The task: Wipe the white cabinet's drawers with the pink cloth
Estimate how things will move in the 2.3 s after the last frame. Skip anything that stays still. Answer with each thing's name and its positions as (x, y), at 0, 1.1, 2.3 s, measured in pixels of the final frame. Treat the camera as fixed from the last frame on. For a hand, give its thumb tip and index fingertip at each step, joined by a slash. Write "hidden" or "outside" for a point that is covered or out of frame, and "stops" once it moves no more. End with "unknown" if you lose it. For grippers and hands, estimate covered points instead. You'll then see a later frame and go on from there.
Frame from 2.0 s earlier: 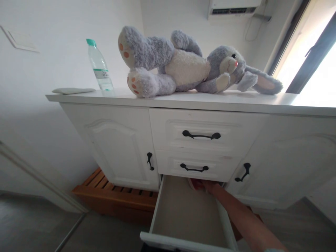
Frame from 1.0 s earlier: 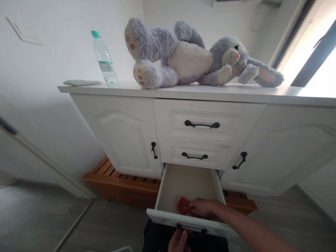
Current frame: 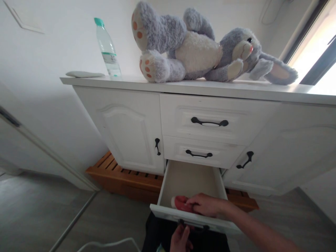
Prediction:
pink cloth: (182, 204) (227, 216) (167, 205)
left hand: (187, 225)/(191, 230) (189, 226)/(191, 230) (181, 210)/(183, 207)
right hand: (194, 210)/(191, 217) (239, 221)/(234, 228) (154, 222)/(150, 215)

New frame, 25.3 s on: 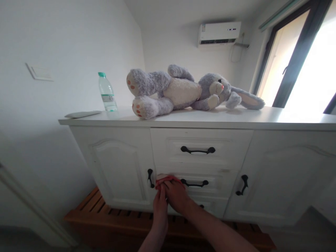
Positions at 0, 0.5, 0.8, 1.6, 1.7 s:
pink cloth: (166, 181) (193, 174) (215, 177) (192, 191) (186, 189)
left hand: (163, 186)/(166, 184) (194, 177)/(199, 180) (215, 181)/(221, 182) (184, 190)/(190, 191) (178, 188)/(184, 189)
right hand: (164, 192)/(158, 187) (191, 185)/(185, 180) (214, 187)/(207, 183) (188, 198)/(181, 190) (182, 198)/(175, 188)

